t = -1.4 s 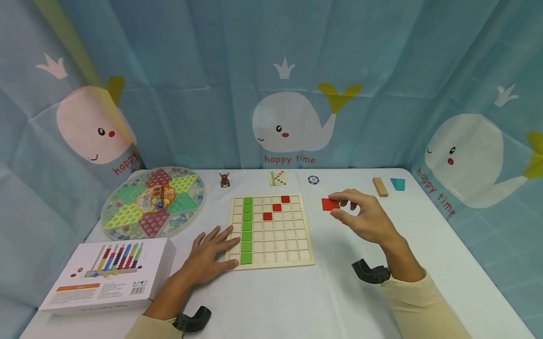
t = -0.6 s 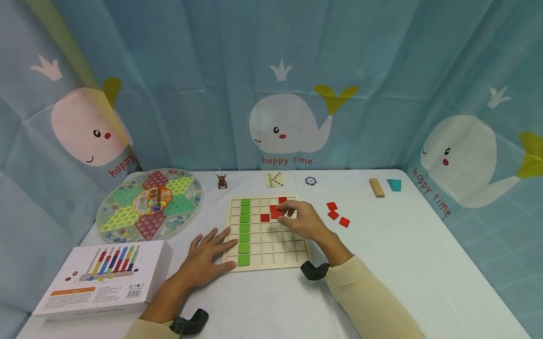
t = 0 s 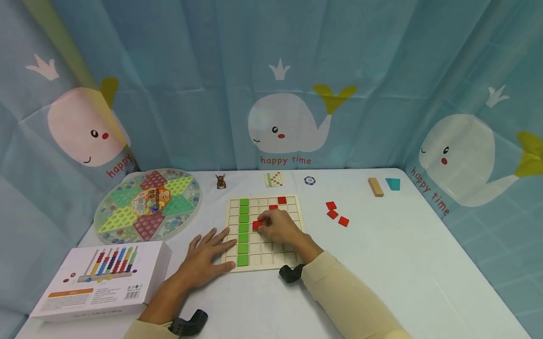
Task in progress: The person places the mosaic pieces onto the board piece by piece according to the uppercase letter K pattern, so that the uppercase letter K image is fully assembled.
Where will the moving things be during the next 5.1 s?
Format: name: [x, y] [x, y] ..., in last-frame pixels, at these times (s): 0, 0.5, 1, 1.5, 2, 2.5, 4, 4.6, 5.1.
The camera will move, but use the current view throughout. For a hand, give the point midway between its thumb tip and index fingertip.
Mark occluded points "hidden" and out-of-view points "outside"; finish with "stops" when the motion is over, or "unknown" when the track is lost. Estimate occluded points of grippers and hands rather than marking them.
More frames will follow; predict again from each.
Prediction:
red square mosaic tile: [344, 221] [344, 221] [344, 221] [344, 221] [344, 221] [343, 221] [325, 209] [287, 216] [269, 231]
right hand: [252, 227] [249, 228] [267, 212] [316, 195] [339, 209] [342, 223] [320, 212] [283, 219] [265, 234]

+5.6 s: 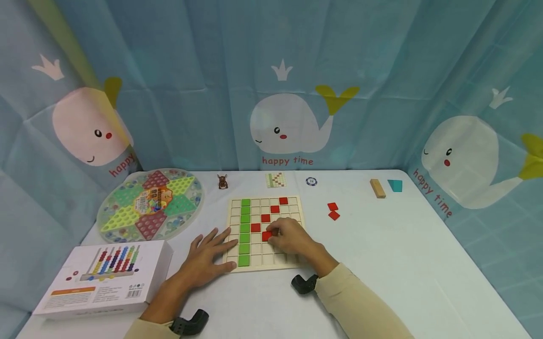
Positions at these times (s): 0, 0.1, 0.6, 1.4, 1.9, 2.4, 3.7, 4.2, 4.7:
red square mosaic tile: [333, 216] [333, 216] [333, 216] [333, 216] [333, 216] [335, 217] [330, 217] [298, 231] [281, 240]
right hand: [262, 238] [262, 238] [263, 238] [321, 206] [333, 214] [333, 218] [325, 221] [293, 235] [277, 244]

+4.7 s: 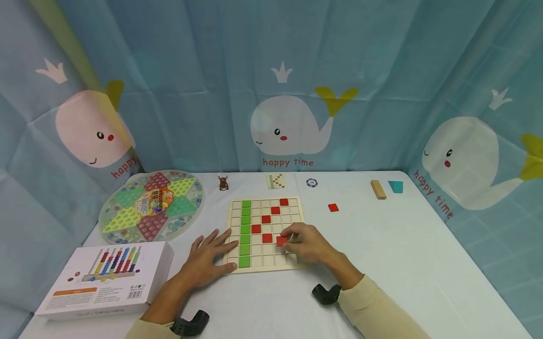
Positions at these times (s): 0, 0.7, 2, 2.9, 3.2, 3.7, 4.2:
red square mosaic tile: [333, 207] [333, 207] [333, 207] [336, 206] [340, 205] [342, 203] [324, 223]
right hand: [277, 245] [274, 250] [329, 203] [332, 208] [337, 206] [338, 207] [319, 229]

